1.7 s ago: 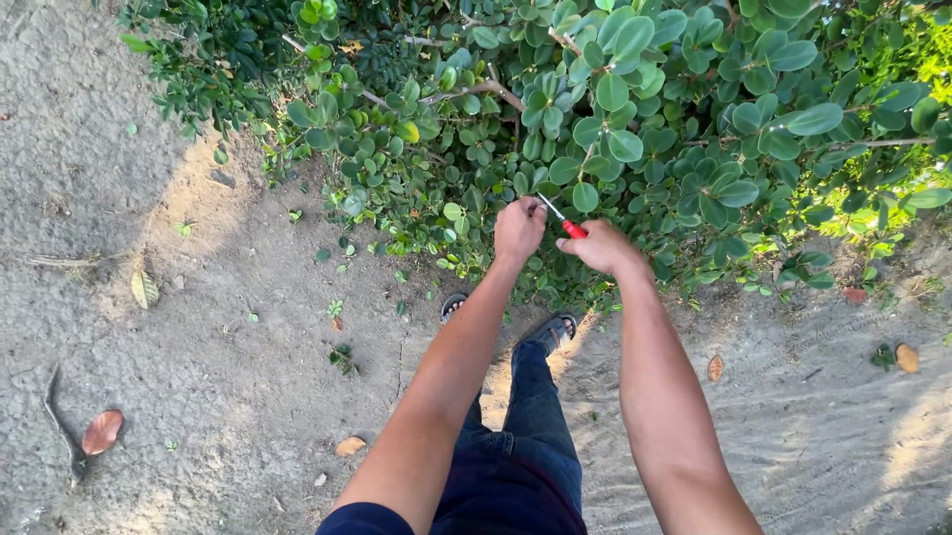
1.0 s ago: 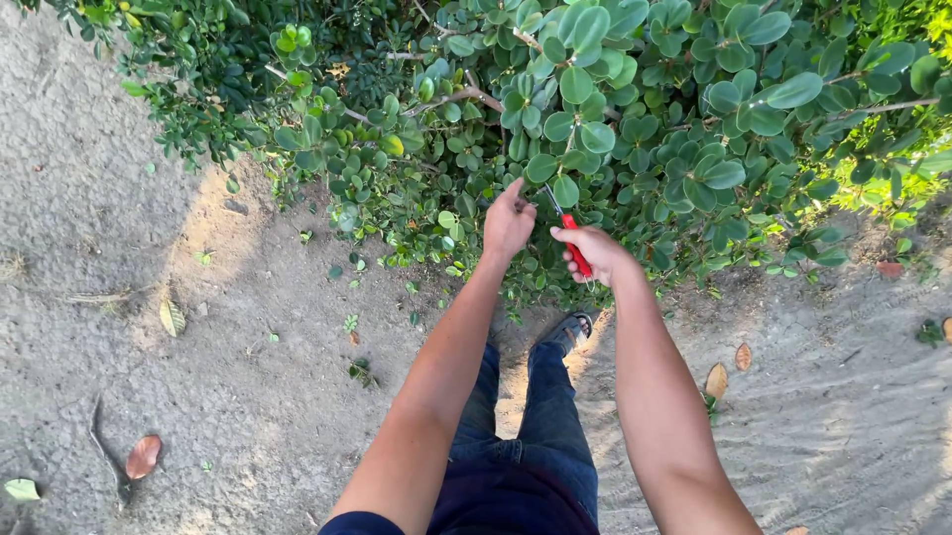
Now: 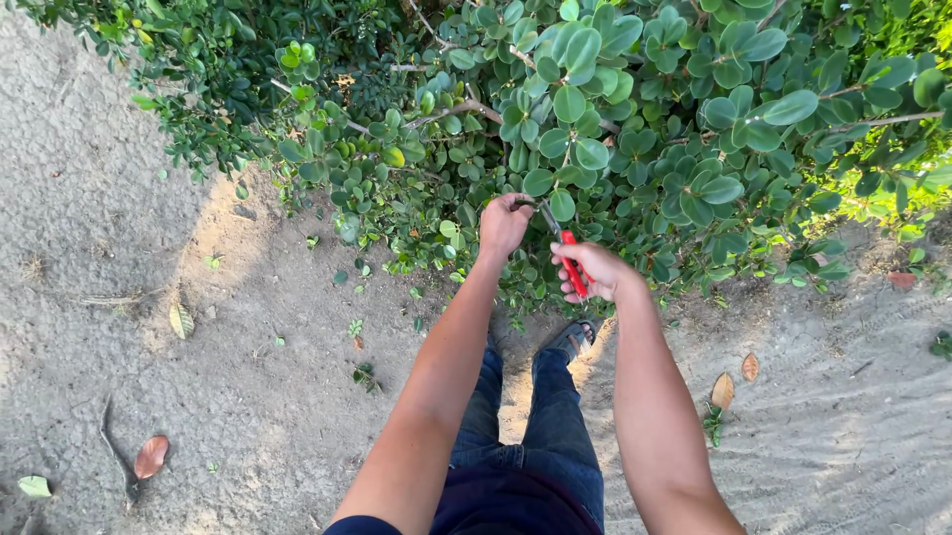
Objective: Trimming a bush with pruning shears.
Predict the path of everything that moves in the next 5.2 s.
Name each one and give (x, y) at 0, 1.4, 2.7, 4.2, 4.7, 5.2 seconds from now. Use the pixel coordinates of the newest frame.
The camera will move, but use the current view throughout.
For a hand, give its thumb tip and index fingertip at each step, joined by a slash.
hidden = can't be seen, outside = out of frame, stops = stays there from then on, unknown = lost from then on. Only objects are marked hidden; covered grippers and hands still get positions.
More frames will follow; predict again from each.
red-handled pruning shears: (568, 248) (583, 236) (560, 213) (605, 257) (594, 271) (582, 266)
left hand: (527, 208)/(529, 199) (521, 209)/(524, 200) (530, 210)/(532, 201) (543, 244)/(526, 215) (595, 257)/(595, 273) (585, 247)/(593, 254)
right hand: (554, 248)/(556, 264) (564, 242)/(584, 253) (545, 226)/(565, 236) (589, 260)/(589, 263) (581, 288)/(583, 302) (570, 284)/(565, 274)

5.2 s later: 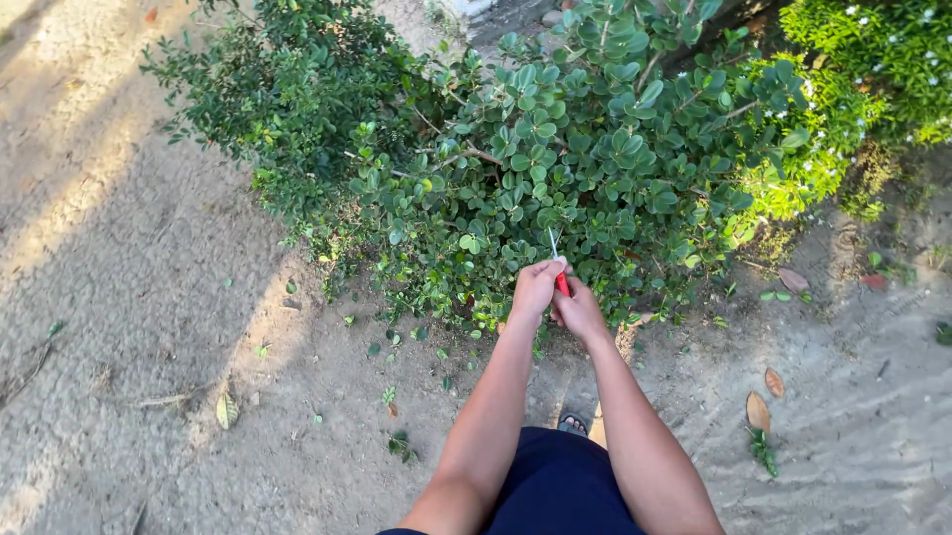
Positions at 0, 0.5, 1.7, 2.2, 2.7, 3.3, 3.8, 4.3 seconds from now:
red-handled pruning shears: (561, 276) (547, 291) (557, 285) (549, 296) (539, 286) (529, 275) (527, 270) (529, 279)
left hand: (560, 261)/(569, 270) (546, 274)/(555, 278) (530, 280)/(519, 273) (510, 275)/(503, 266) (506, 260)/(504, 257) (506, 263)/(508, 259) (496, 257)/(492, 252) (482, 256)/(481, 251)
right hand: (551, 288)/(549, 286) (536, 306)/(544, 304) (545, 291)/(560, 305) (540, 302)/(542, 310) (530, 293)/(531, 299) (518, 272)/(520, 281) (516, 272)/(523, 280) (522, 284)/(522, 290)

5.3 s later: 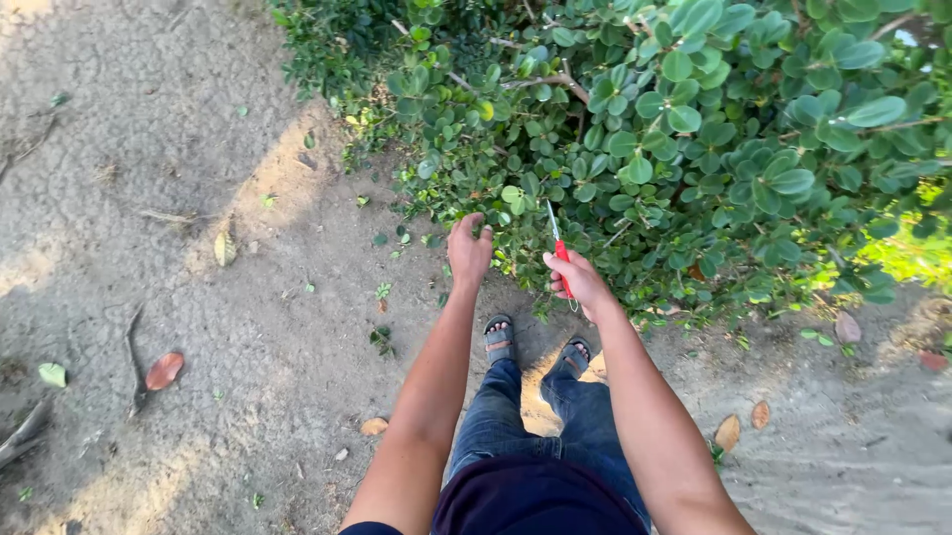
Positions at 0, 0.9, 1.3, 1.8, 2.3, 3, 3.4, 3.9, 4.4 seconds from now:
red-handled pruning shears: (561, 253) (588, 217) (598, 234) (595, 228) (595, 223) (621, 251) (626, 235) (620, 226) (629, 236)
left hand: (487, 229)/(478, 214) (566, 206)/(566, 185) (576, 192)/(570, 179) (575, 202)/(588, 179) (574, 209)/(590, 183) (574, 189)/(571, 188) stops
right hand: (547, 255)/(551, 263) (574, 219)/(578, 229) (583, 240)/(597, 248) (583, 232)/(588, 238) (584, 227)/(588, 234) (617, 256)/(605, 260) (619, 239)/(614, 248) (610, 229)/(611, 240) (623, 240)/(620, 249)

